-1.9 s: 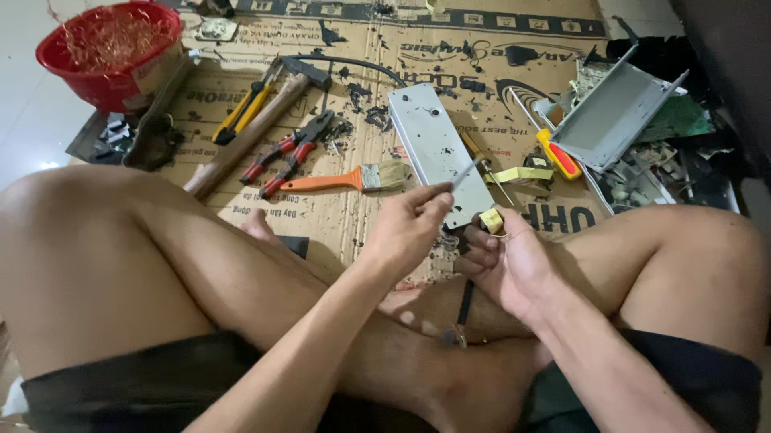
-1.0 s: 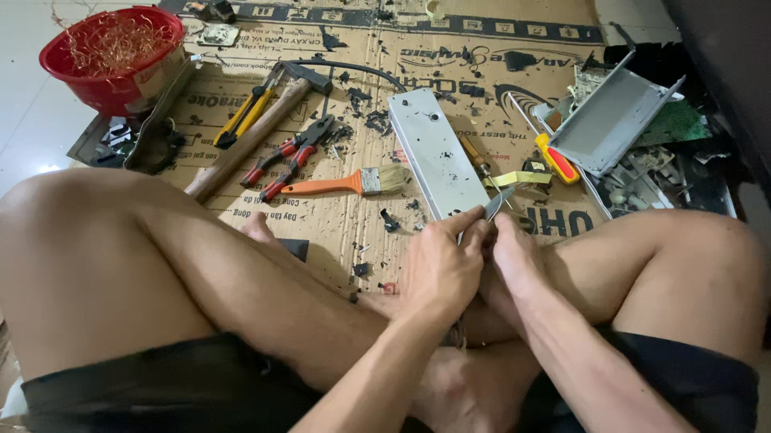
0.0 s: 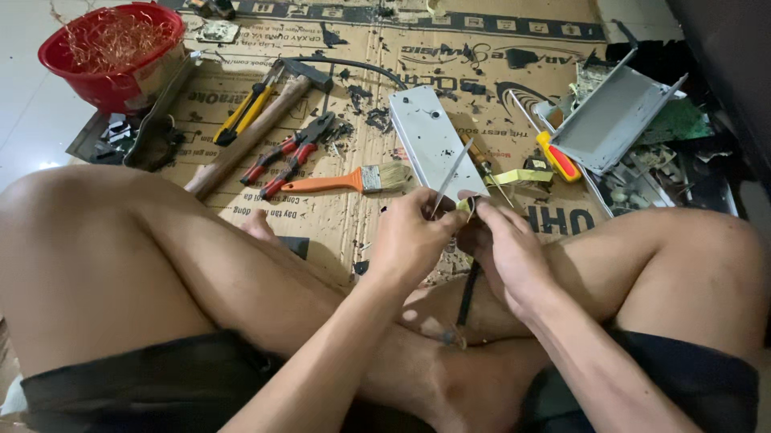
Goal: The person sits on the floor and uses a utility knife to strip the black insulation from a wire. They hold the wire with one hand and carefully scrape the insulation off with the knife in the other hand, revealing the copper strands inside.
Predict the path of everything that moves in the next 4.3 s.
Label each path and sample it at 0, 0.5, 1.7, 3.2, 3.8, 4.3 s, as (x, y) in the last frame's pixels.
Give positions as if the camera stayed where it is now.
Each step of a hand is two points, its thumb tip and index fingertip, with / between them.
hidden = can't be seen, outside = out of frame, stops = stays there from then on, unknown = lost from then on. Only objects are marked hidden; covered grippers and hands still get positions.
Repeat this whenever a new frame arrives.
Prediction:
yellow-handled knife: (443, 189) (432, 179) (400, 263) (391, 286) (393, 279) (387, 296)
small yellow-taped transformer coil: (465, 208) (456, 207) (439, 213) (464, 206) (447, 218) (455, 209)
left hand: (466, 218)/(456, 215) (453, 214)/(453, 227) (428, 204)/(433, 222) (427, 246)/(434, 262) (418, 225)/(427, 244) (421, 242)/(427, 267)
right hand: (487, 204)/(477, 198) (467, 208)/(461, 210) (450, 216)/(442, 201) (458, 216)/(465, 194) (451, 232)/(450, 204) (460, 216)/(455, 196)

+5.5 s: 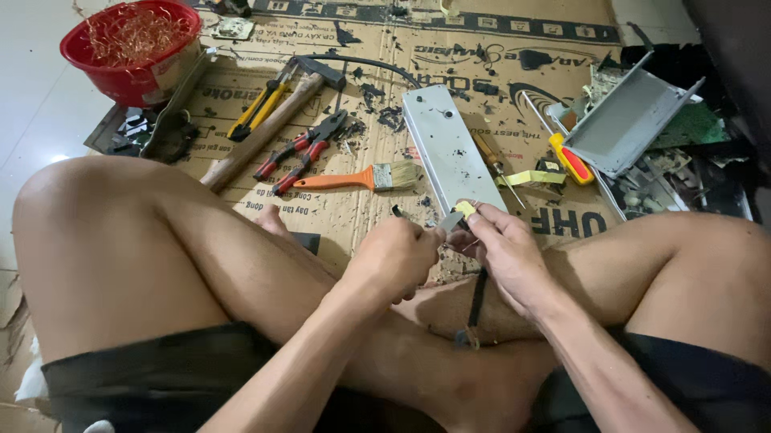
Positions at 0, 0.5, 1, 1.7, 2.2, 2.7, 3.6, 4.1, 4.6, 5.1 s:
yellow-handled knife: (443, 226) (392, 296) (388, 298) (391, 292) (398, 295) (397, 301) (403, 292) (391, 294) (386, 289) (393, 299)
small yellow-taped transformer coil: (465, 212) (461, 212) (455, 213) (457, 213) (460, 214) (457, 215) (449, 214) (460, 210) (456, 212) (456, 217)
left hand: (431, 239)/(431, 269) (431, 233)/(435, 260) (423, 241)/(429, 262) (433, 233)/(437, 260) (439, 231)/(443, 257) (435, 233)/(439, 262) (442, 224)/(446, 251) (431, 232)/(433, 260) (430, 234)/(428, 260) (435, 232)/(436, 264)
right hand: (468, 216)/(453, 204) (464, 215)/(450, 208) (460, 216)/(451, 206) (462, 216)/(450, 214) (464, 217)/(453, 210) (460, 217)/(446, 216) (457, 216)/(442, 218) (467, 211)/(455, 210) (459, 216)/(451, 206) (466, 220)/(454, 217)

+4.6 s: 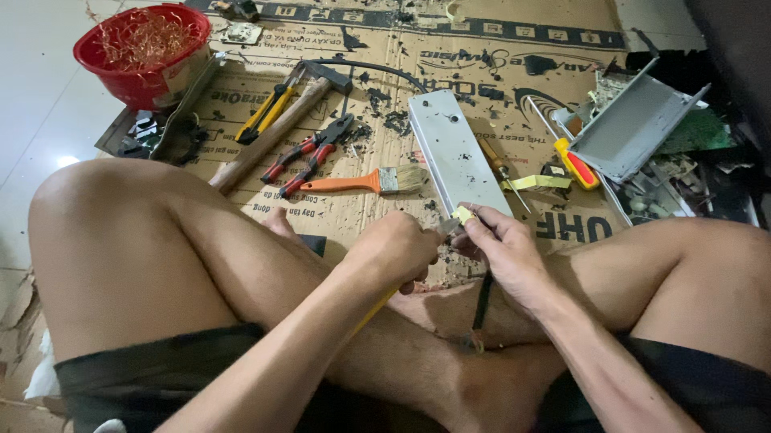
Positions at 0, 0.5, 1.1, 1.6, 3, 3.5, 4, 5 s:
yellow-handled knife: (393, 293) (400, 304) (406, 297) (448, 303) (438, 317) (456, 272) (474, 229) (390, 240)
small yellow-taped transformer coil: (463, 218) (462, 222) (461, 221) (503, 221) (493, 224) (499, 223) (480, 226) (490, 225)
left hand: (437, 239)/(435, 265) (442, 237)/(443, 269) (441, 234)/(445, 261) (484, 227)/(493, 263) (488, 232)/(481, 259) (485, 223)/(478, 265) (469, 228)/(457, 266) (464, 228)/(464, 232)
right hand: (466, 222)/(457, 211) (472, 225)/(461, 222) (467, 225)/(454, 220) (509, 198)/(483, 219) (492, 198)/(475, 227) (495, 203)/(480, 220) (480, 211)/(472, 226) (501, 181)/(498, 210)

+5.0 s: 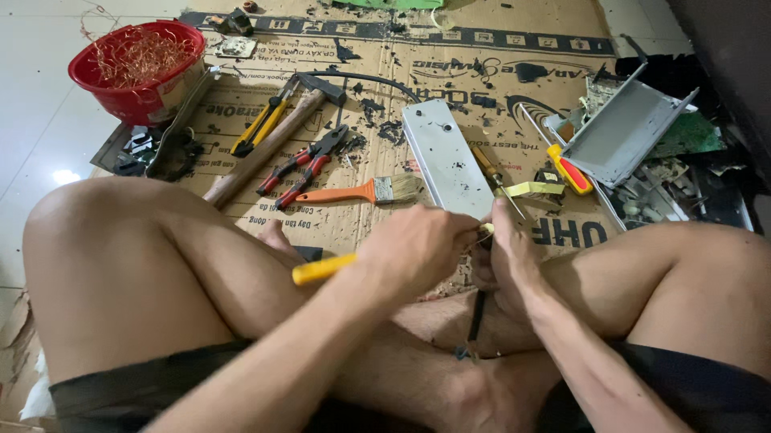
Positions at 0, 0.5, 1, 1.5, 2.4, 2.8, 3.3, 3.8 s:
yellow-handled knife: (385, 250) (383, 243) (389, 243) (407, 279) (457, 234) (397, 305) (406, 315) (338, 238)
small yellow-taped transformer coil: (485, 232) (477, 233) (480, 230) (482, 227) (476, 226) (481, 228) (478, 229) (457, 246)
left hand: (458, 237)/(459, 240) (470, 228)/(478, 227) (473, 229)/(448, 252) (462, 236)/(456, 257) (444, 249)/(433, 260) (452, 255)/(451, 281) (458, 269)/(455, 294) (376, 174)/(376, 197)
right hand: (494, 189)/(493, 217) (491, 200)/(474, 230) (487, 204)/(471, 228) (492, 189)/(465, 233) (467, 214)/(462, 249) (471, 214)/(466, 242) (486, 203)/(472, 233) (462, 227)/(451, 239)

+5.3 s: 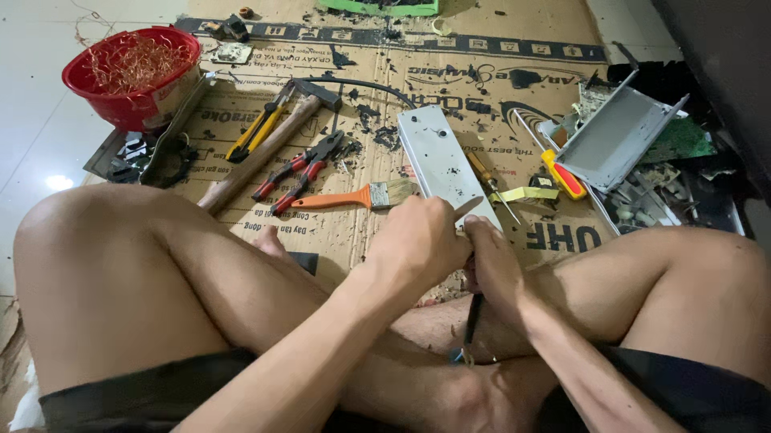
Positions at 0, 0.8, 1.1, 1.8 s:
yellow-handled knife: (460, 212) (445, 186) (391, 236) (402, 250)
left hand: (457, 241)/(440, 237) (454, 212)/(435, 224) (450, 213)/(445, 218) (462, 232)/(472, 218)
right hand: (468, 219)/(464, 240) (483, 217)/(463, 242) (495, 220)/(479, 234) (488, 232)/(470, 230)

